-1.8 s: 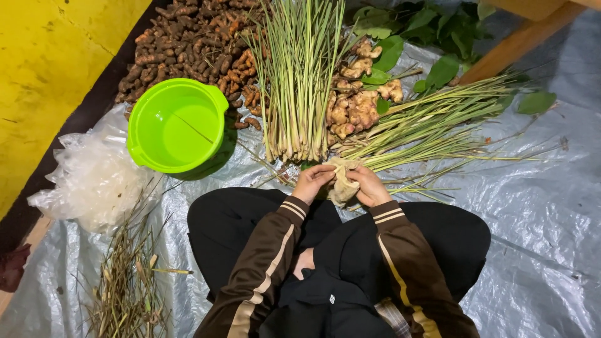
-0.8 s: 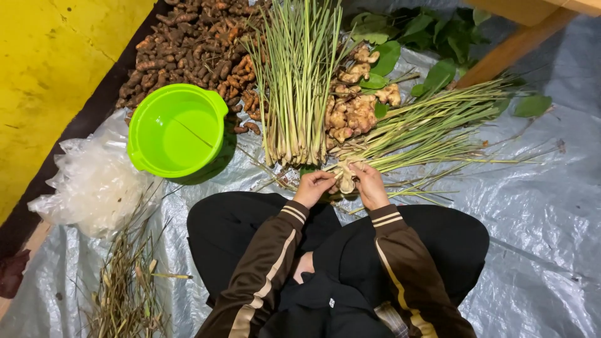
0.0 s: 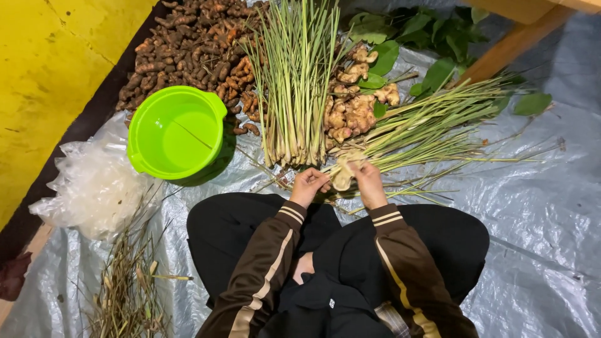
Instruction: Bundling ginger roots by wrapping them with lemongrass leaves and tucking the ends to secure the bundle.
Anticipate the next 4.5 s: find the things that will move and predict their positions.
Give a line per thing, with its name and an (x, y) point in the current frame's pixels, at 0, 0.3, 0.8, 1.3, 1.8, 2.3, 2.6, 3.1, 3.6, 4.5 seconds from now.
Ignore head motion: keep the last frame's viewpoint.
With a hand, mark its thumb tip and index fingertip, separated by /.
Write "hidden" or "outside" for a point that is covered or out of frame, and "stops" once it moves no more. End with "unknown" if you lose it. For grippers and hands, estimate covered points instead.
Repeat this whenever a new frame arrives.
beige cloth rag: (345, 172) (336, 180) (330, 184) (333, 179) (341, 164) (376, 160) (390, 156) (339, 175) (357, 160) (387, 158)
lemongrass stalk: (399, 127) (389, 114) (331, 103) (260, 113) (382, 112) (406, 144) (410, 148) (376, 116) (302, 100) hidden
left hand: (328, 177)/(325, 177) (329, 178)/(327, 177) (326, 169)/(323, 161) (321, 166)/(321, 163) (329, 174)/(332, 173) (334, 181)/(336, 180) (327, 179)/(331, 173) (332, 185)/(332, 176) (309, 163)/(307, 159) (332, 174)/(331, 174)
right hand: (350, 164)/(351, 161) (334, 175)/(336, 172) (329, 183)/(334, 180) (337, 172)/(336, 173) (342, 164)/(341, 164) (385, 151)/(386, 147) (404, 147)/(403, 142) (333, 172)/(337, 175) (361, 157)/(360, 156) (402, 149)/(402, 146)

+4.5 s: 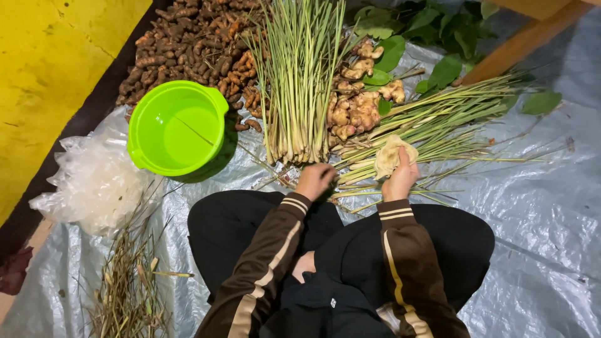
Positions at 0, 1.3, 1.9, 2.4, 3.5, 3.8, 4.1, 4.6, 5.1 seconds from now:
beige cloth rag: (391, 156) (358, 160) (355, 163) (379, 153) (333, 179) (330, 179) (339, 172) (345, 169) (365, 159)
lemongrass stalk: hidden (370, 99) (407, 132) (403, 140) (317, 102) (280, 110) (307, 99) (393, 122) (402, 138)
left hand: (335, 172)/(334, 172) (322, 163)/(324, 157) (336, 177)/(340, 171) (327, 168)/(324, 165) (333, 169)/(327, 159) (325, 163)/(326, 158) (312, 158)/(319, 154) (333, 171)/(334, 186) (326, 166)/(331, 169)
right hand: (406, 148)/(407, 144) (371, 161)/(366, 151) (362, 154)/(362, 160) (392, 148)/(388, 145) (334, 179)/(333, 176) (334, 182)/(331, 181) (342, 169)/(336, 166) (345, 162)/(344, 158) (370, 151)/(368, 149)

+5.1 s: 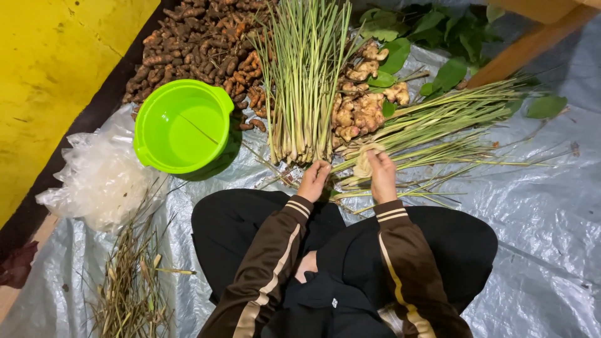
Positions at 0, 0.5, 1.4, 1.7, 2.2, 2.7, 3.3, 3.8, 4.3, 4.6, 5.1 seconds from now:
beige cloth rag: (366, 160) (331, 182) (334, 180) (331, 184) (329, 185) (329, 184) (342, 173) (356, 162) (345, 166) (345, 167) (362, 165)
lemongrass stalk: (404, 139) (383, 116) (321, 104) (325, 103) (324, 103) (322, 102) (356, 107) (388, 113) (385, 113) (358, 106) (305, 91)
left hand: (327, 166)/(332, 169) (324, 162)/(333, 154) (327, 162)/(333, 159) (328, 162)/(332, 156) (327, 162)/(329, 155) (326, 163)/(326, 156) (335, 171)/(338, 167) (339, 180)/(342, 178) (334, 174)/(338, 170) (339, 179)/(340, 173) (316, 149)/(314, 147)
right hand: (371, 152)/(370, 149) (324, 184)/(327, 173) (333, 177)/(332, 176) (330, 180)/(329, 172) (328, 182)/(328, 177) (330, 180)/(328, 177) (340, 166)/(340, 162) (359, 154)/(358, 154) (340, 161)/(345, 167) (341, 162)/(344, 167) (375, 152)/(369, 160)

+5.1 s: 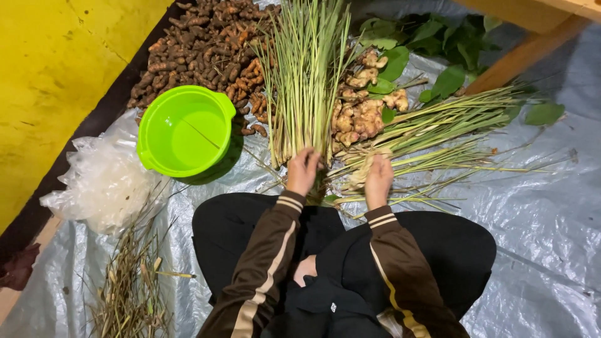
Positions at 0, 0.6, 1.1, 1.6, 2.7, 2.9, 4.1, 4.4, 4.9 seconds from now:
beige cloth rag: (364, 169) (391, 162) (384, 164) (346, 180) (385, 166) (346, 186) (332, 180) (363, 162) (360, 164)
lemongrass stalk: hidden hidden (419, 178) (373, 121) (375, 121) (374, 120) (397, 127) (401, 142) (402, 131)
left hand: (319, 152)/(318, 150) (342, 172)/(337, 169) (350, 189)/(347, 185) (318, 173)/(323, 172) (319, 179)/(322, 177) (321, 179)/(324, 177) (324, 188)/(326, 179) (329, 184)/(328, 181) (323, 179)/(324, 176)
right hand: (377, 157)/(372, 164) (408, 156)/(407, 151) (402, 154)/(397, 149) (341, 170)/(342, 163) (385, 157)/(402, 154) (346, 167)/(348, 158) (336, 170)/(337, 170) (376, 152)/(373, 155) (375, 154)/(371, 158)

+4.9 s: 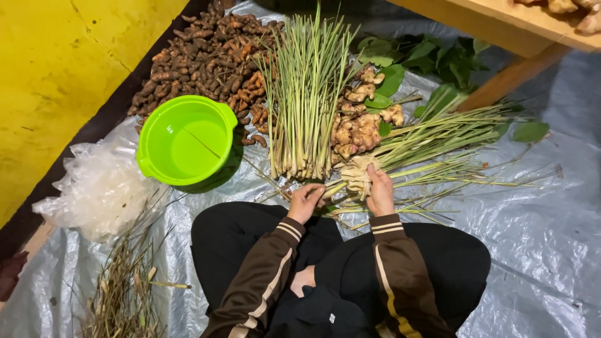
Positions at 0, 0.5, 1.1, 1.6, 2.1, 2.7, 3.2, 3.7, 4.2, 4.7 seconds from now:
beige cloth rag: (359, 175) (362, 174) (329, 190) (330, 194) (330, 200) (329, 200) (334, 194) (332, 196) (352, 178) (389, 174)
lemongrass stalk: (399, 144) (400, 148) (392, 137) (394, 131) (380, 118) (379, 114) (388, 122) (343, 108) (302, 104) (296, 97)
left hand: (322, 189)/(323, 186) (327, 194)/(329, 185) (320, 190)/(322, 185) (323, 189)/(324, 187) (323, 193)/(326, 186) (324, 193)/(328, 182) (322, 194)/(327, 185) (326, 197)/(327, 189) (307, 162)/(305, 162) (303, 153)/(297, 152)
right hand: (373, 165)/(369, 169) (376, 165)/(370, 167) (330, 187)/(330, 185) (330, 187)/(331, 186) (329, 189)/(329, 188) (327, 189)/(329, 190) (330, 187)/(332, 181) (331, 185)/(331, 184) (362, 171)/(360, 167) (404, 168)/(408, 164)

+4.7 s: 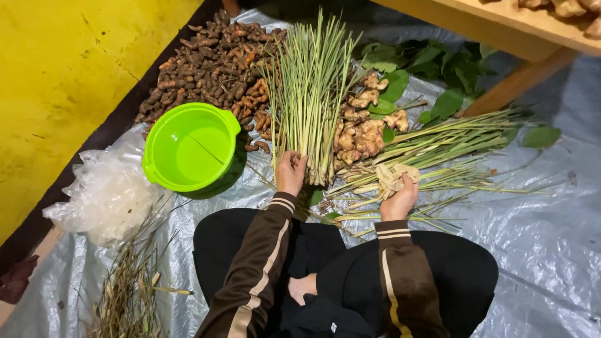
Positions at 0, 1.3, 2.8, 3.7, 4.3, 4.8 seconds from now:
beige cloth rag: (393, 178) (380, 176) (385, 169) (324, 206) stops
lemongrass stalk: hidden (409, 166) (395, 166) (373, 117) (247, 131) (271, 122)
left hand: (305, 158)/(299, 157) (335, 198)/(339, 202) (313, 192)/(316, 206) (321, 190)/(317, 180) (313, 187)/(315, 180) (310, 186)/(314, 173)
right hand: (408, 173)/(413, 168) (399, 176)/(392, 164) (401, 162)/(396, 159) (321, 197)/(322, 185) (323, 194)/(322, 190) (323, 195)/(321, 194)

